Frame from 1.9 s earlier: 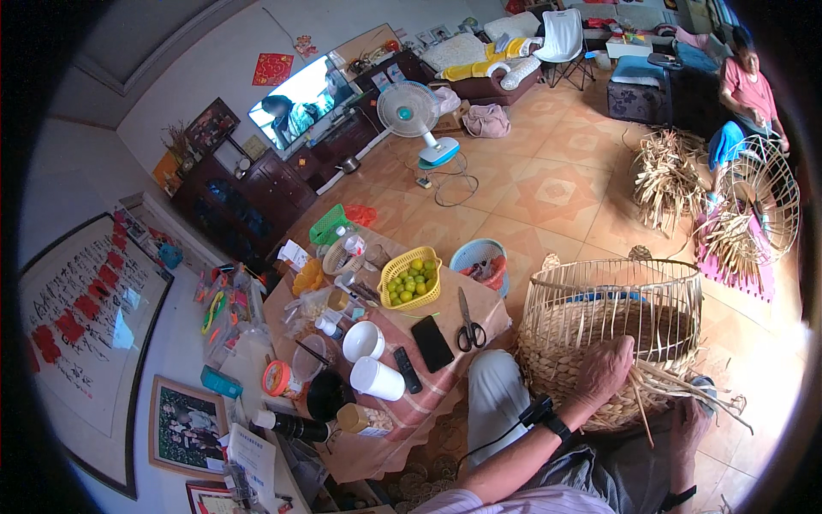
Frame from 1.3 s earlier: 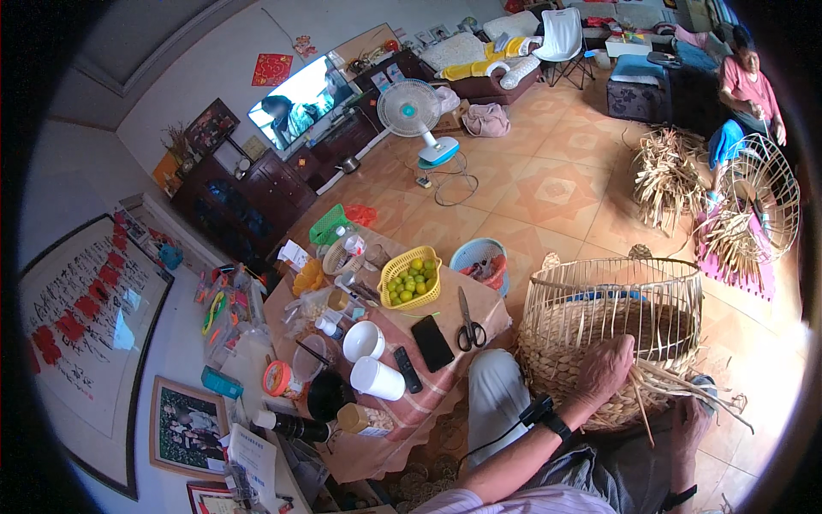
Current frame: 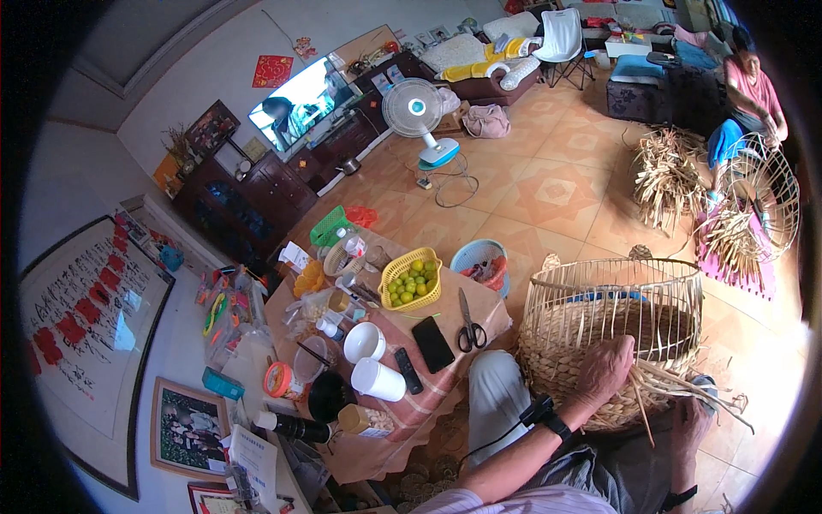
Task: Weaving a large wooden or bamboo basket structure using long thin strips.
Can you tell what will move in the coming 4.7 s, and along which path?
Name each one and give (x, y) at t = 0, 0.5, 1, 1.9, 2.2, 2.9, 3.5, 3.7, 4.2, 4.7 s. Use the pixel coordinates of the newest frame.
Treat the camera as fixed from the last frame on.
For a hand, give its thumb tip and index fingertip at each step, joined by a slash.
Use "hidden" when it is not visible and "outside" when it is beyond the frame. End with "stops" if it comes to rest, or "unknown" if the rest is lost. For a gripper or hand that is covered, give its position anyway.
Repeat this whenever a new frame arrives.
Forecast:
right hand: (683, 403)/(684, 404) (684, 401)/(684, 403) (683, 402)/(684, 402) (684, 402)/(684, 402) (684, 401)/(684, 403) (684, 403)/(684, 403) (683, 402)/(684, 399) (684, 401)/(685, 399) (706, 442)/(705, 455) (714, 456)/(713, 469)

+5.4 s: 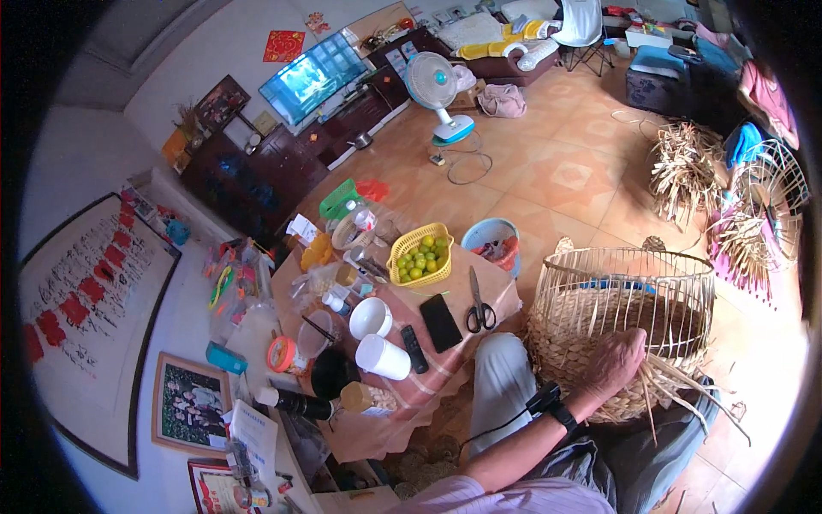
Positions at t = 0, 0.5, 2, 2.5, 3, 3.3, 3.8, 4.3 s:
right hand: (711, 459)/(712, 469) (708, 459)/(710, 467) (702, 458)/(709, 461) (699, 458)/(708, 460) (697, 460)/(707, 459) (697, 461)/(706, 460) (695, 463)/(706, 459) (673, 435)/(680, 437)

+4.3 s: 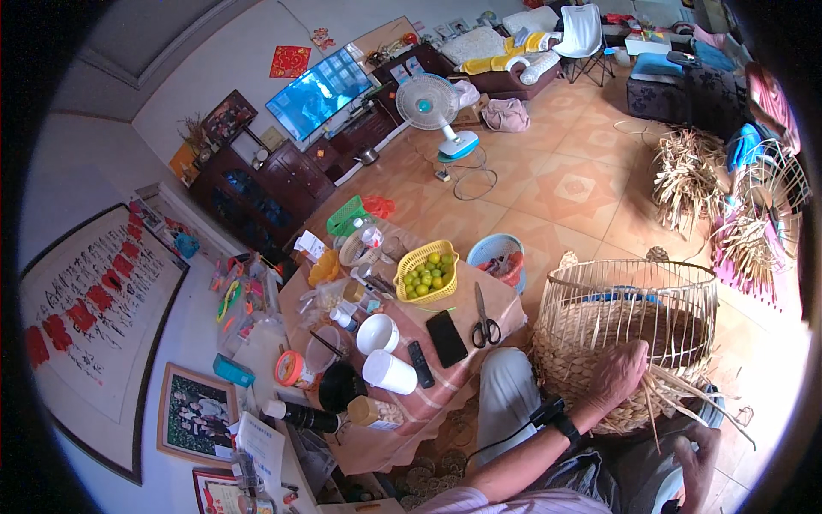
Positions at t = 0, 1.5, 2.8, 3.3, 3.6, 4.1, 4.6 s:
right hand: (677, 443)/(684, 445) (660, 426)/(666, 425) (660, 427)/(666, 421) (662, 424)/(667, 423) (670, 423)/(674, 426) stops

